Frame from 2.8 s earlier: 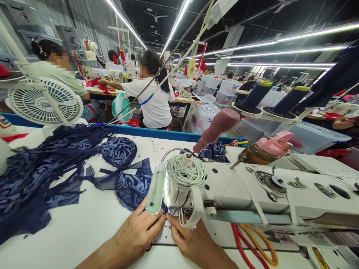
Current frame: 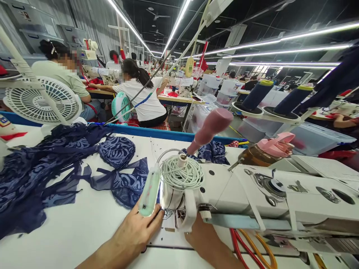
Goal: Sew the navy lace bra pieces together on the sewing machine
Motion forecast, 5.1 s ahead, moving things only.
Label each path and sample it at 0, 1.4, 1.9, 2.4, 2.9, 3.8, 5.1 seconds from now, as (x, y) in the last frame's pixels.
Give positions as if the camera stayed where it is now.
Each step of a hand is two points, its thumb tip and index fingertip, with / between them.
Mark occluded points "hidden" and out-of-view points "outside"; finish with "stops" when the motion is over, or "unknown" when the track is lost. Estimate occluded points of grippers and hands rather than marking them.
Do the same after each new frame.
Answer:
navy lace bra: (132, 187) (124, 187) (114, 209) (113, 211) (104, 231) (105, 232) (105, 234)
left hand: (148, 222)/(165, 213) (143, 223)/(154, 215) (127, 261)/(142, 254) (126, 243)/(132, 251) outside/(117, 268) outside (98, 262)/(105, 263)

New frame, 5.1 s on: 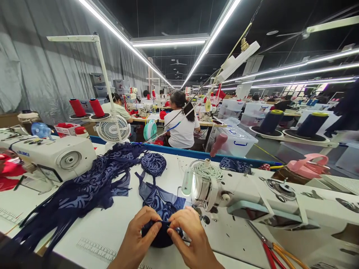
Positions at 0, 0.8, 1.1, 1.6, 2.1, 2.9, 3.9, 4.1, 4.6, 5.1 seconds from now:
navy lace bra: (160, 208) (144, 231) (173, 246) (163, 223) (158, 224) (160, 218) (162, 211) (162, 207) stops
left hand: (159, 221)/(160, 227) (155, 205)/(155, 211) (188, 218)/(192, 222) (191, 239)/(193, 226) (196, 244)/(195, 226) (195, 227)/(198, 215) (182, 243)/(185, 226) (173, 215)/(185, 220) (187, 219)/(195, 224) (188, 222)/(195, 225)
right hand: (172, 228)/(172, 232) (153, 213)/(159, 226) (192, 240)/(196, 243) (198, 232)/(192, 225) (206, 228)/(194, 216) (210, 235)/(199, 226) (211, 250)/(205, 252) (215, 257)/(208, 259) (209, 246)/(199, 244) (205, 236)/(200, 241)

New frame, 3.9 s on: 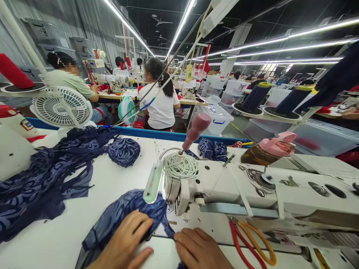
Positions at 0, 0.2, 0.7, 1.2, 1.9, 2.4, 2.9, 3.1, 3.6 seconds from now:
navy lace bra: (128, 211) (125, 209) (126, 209) (128, 206) (129, 203) (129, 197) (131, 197) stops
left hand: (150, 241)/(155, 223) (140, 216)/(154, 219) (157, 216)/(165, 219) (157, 219)/(166, 219) (158, 218)/(167, 220) (157, 213)/(167, 212) (146, 217)/(156, 222) (160, 217)/(160, 218) (158, 222)/(168, 224)
right hand: (180, 246)/(174, 248) (183, 255)/(176, 258) (179, 239)/(168, 239) (175, 230)/(170, 235) (175, 234)/(168, 236) (169, 240)/(166, 229) (197, 255)/(185, 260) (165, 250)/(164, 234) (164, 251)/(166, 243)

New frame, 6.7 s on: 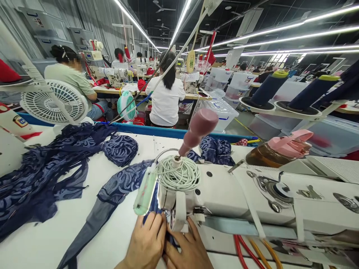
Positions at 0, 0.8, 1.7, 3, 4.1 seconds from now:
navy lace bra: (130, 183) (128, 184) (126, 183) (124, 186) (78, 246)
left hand: (157, 224)/(167, 216) (153, 230)/(161, 228) (154, 220)/(162, 220) (147, 211)/(159, 212) unknown
right hand: (162, 246)/(160, 234) (160, 247)/(159, 247) (162, 245)/(159, 230) (178, 229)/(168, 221) outside

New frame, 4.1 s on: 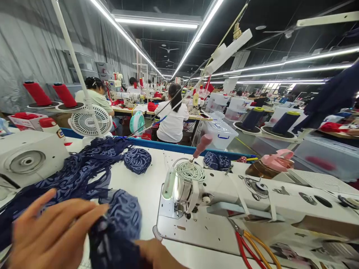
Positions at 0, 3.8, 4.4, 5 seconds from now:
navy lace bra: (118, 228) (139, 197) (148, 194) (148, 195)

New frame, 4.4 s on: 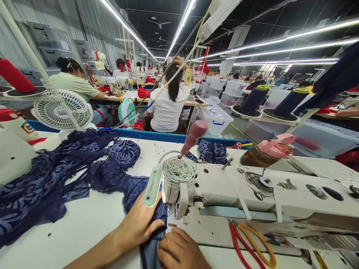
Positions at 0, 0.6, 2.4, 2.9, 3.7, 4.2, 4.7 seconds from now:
navy lace bra: (134, 193) (134, 194) (133, 209) (86, 257) outside outside outside
left hand: (163, 222)/(166, 201) (147, 228)/(165, 217) (118, 216)/(111, 226) outside (122, 247)/(124, 253) (123, 244)/(126, 246) (119, 245)/(126, 245)
right hand: (156, 267)/(158, 253) (171, 226)/(165, 212) unknown

